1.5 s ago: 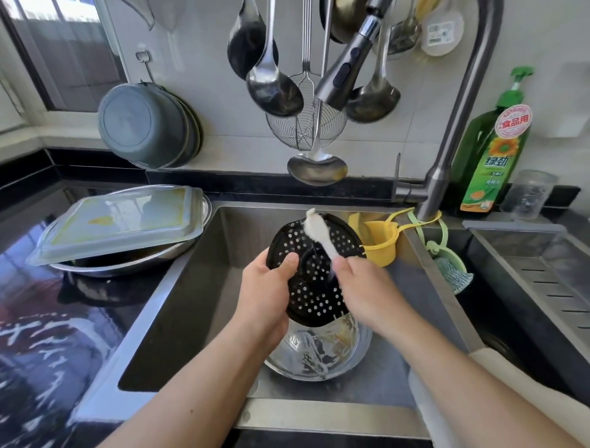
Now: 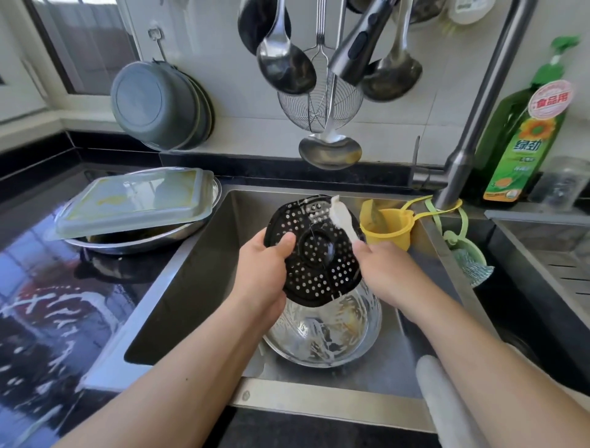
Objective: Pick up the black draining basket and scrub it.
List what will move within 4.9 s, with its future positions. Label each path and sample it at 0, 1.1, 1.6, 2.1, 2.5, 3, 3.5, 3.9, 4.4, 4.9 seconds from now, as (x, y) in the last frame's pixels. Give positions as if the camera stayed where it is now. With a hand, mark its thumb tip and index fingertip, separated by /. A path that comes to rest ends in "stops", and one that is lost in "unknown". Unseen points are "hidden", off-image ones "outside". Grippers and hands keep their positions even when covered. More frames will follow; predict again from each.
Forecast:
black perforated draining basket: (314, 250) (310, 246) (307, 243) (316, 251) (319, 252) (316, 252) (308, 248) (294, 238) (315, 248) (312, 236)
small white scrubbing brush: (345, 222) (346, 225) (349, 223) (355, 215) (353, 212) (345, 221) (328, 232) (320, 250) (330, 242) (327, 233)
left hand: (291, 239)/(299, 229) (285, 236)/(294, 226) (282, 235)/(291, 226) (292, 237)/(301, 231) (295, 237)/(305, 230) (290, 233)/(301, 229) (281, 235)/(290, 227) (267, 230)/(276, 220) (282, 234)/(295, 229) (280, 233)/(290, 229)
right hand: (357, 238)/(356, 267) (359, 239)/(363, 271) (363, 237)/(364, 270) (368, 229)/(363, 259) (365, 231)/(361, 264) (361, 233)/(361, 268) (349, 245)/(356, 276) (347, 258)/(352, 280) (346, 254)/(357, 283) (346, 244)/(357, 276)

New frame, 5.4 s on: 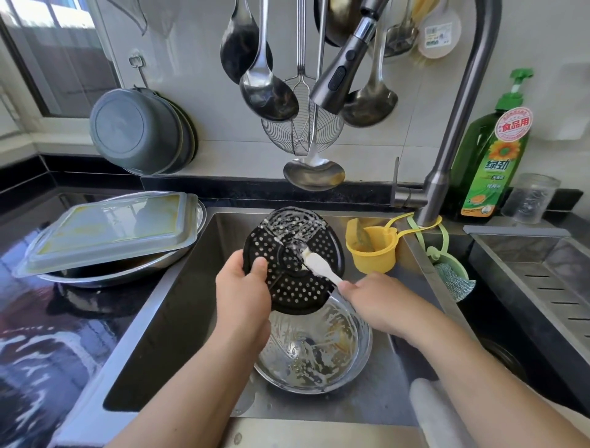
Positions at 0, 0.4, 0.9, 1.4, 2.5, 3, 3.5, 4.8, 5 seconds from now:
black perforated draining basket: (293, 260) (308, 270) (301, 259) (316, 267) (309, 241) (310, 241) (310, 244) (318, 250) (321, 253)
small white scrubbing brush: (322, 268) (324, 264) (324, 261) (324, 257) (349, 224) (335, 229) (343, 232) (331, 228) (334, 226)
left hand: (262, 261)/(275, 254) (273, 264)/(286, 258) (268, 258)/(280, 252) (282, 268)/(295, 262) (297, 265)/(308, 254) (297, 267)/(310, 257) (297, 267)/(310, 258) (303, 271)/(317, 265) (305, 272)/(319, 268)
right hand: (340, 277)/(359, 302) (342, 272)/(359, 300) (343, 269)/(361, 298) (339, 268)/(358, 295) (361, 239)/(364, 279) (347, 246)/(346, 283) (356, 249)/(351, 282) (342, 246)/(347, 282) (344, 244)/(347, 282)

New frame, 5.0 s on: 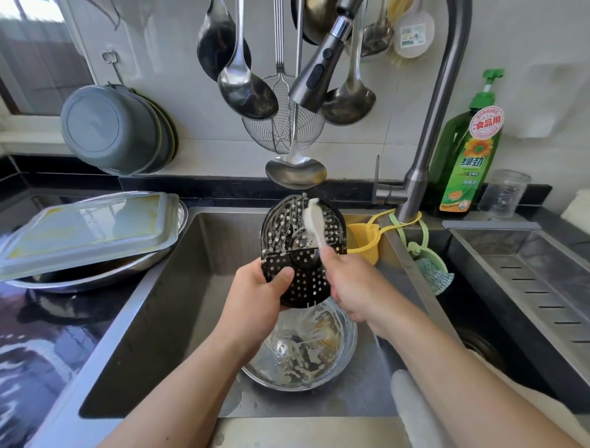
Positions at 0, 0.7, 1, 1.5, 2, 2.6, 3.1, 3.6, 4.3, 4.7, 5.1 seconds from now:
black perforated draining basket: (303, 250) (313, 257) (312, 257) (293, 247) (313, 256) (287, 237) (302, 248) (294, 243) (297, 251) (300, 254) (261, 238)
small white scrubbing brush: (316, 224) (317, 215) (322, 216) (333, 227) (334, 205) (320, 228) (337, 219) (340, 226) (298, 241) (296, 241) (356, 206)
left hand: (288, 270)/(301, 265) (293, 272)/(305, 271) (291, 273)/(303, 272) (277, 263)/(292, 261) (291, 266)/(303, 272) (268, 253)/(282, 249) (281, 259)/(295, 260) (276, 257)/(291, 258) (276, 262)/(290, 261) (277, 262)/(292, 262) (257, 254)/(251, 234)
right hand: (326, 241)/(329, 278) (326, 236)/(330, 273) (328, 237)/(329, 273) (335, 242)/(337, 274) (339, 230)/(339, 264) (324, 249)/(324, 284) (338, 238)/(335, 271) (341, 240)/(338, 272) (313, 257)/(318, 293) (309, 261)/(317, 296) (357, 229)/(353, 258)

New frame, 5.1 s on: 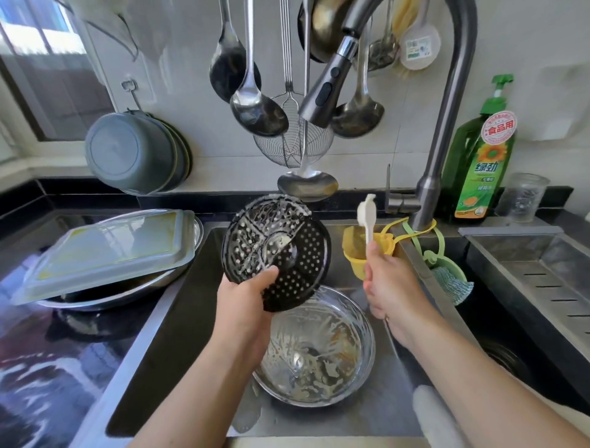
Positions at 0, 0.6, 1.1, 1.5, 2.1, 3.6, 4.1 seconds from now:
black perforated draining basket: (276, 252) (301, 292) (285, 278) (292, 279) (287, 282) outside outside
small white scrubbing brush: (369, 218) (339, 236) (314, 271) (331, 257) (325, 266) outside (218, 412)
left hand: (272, 269)/(265, 249) (275, 288)/(277, 279) (244, 266)/(260, 258) (251, 268)/(268, 260) (247, 271)/(263, 263) outside outside
right hand: (371, 241)/(368, 270) (350, 252)/(358, 288) (343, 270)/(352, 299) (343, 267)/(354, 304) (341, 274)/(352, 301) outside (271, 432)/(223, 408)

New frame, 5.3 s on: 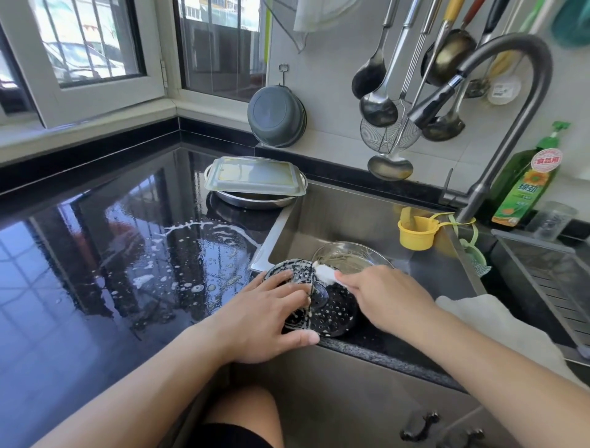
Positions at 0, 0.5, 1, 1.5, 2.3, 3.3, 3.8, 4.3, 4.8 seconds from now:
small white scrubbing brush: (329, 275) (338, 271) (340, 268) (348, 270) (351, 277) (346, 291) (333, 295) (329, 287) (332, 296)
left hand: (318, 334)/(307, 301) (319, 335)/(306, 305) (317, 336)/(305, 306) (317, 336)/(306, 306) (318, 339)/(308, 307) (318, 341)/(312, 304) (319, 342)/(313, 304) (287, 336)/(315, 308) (291, 327)/(303, 298)
right hand: (351, 278)/(328, 265) (366, 276)/(338, 263) (360, 273)/(341, 265) (365, 272)/(346, 267) (377, 275)/(351, 270) (361, 291)/(373, 299) (348, 293)/(363, 307) (349, 301)/(348, 307) (352, 311)/(356, 322)

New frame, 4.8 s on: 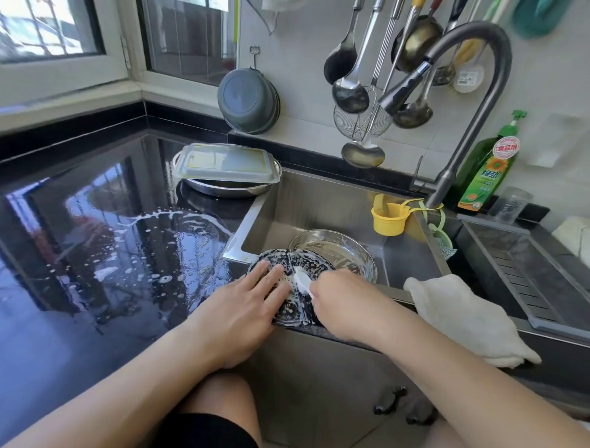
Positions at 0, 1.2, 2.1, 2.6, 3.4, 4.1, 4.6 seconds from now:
small white scrubbing brush: (304, 282) (310, 271) (297, 258) (325, 267) (333, 268) (321, 287) (329, 264)
left hand: (264, 314)/(277, 285) (299, 331)/(297, 294) (300, 329)/(304, 286) (296, 325)/(303, 285) (298, 329)/(301, 291) stops
right hand: (324, 295)/(328, 305) (332, 284)/(319, 275) (318, 263)/(311, 265) (342, 268)/(332, 267) (348, 271)/(334, 262) (341, 289)/(327, 281) (342, 267)/(325, 258)

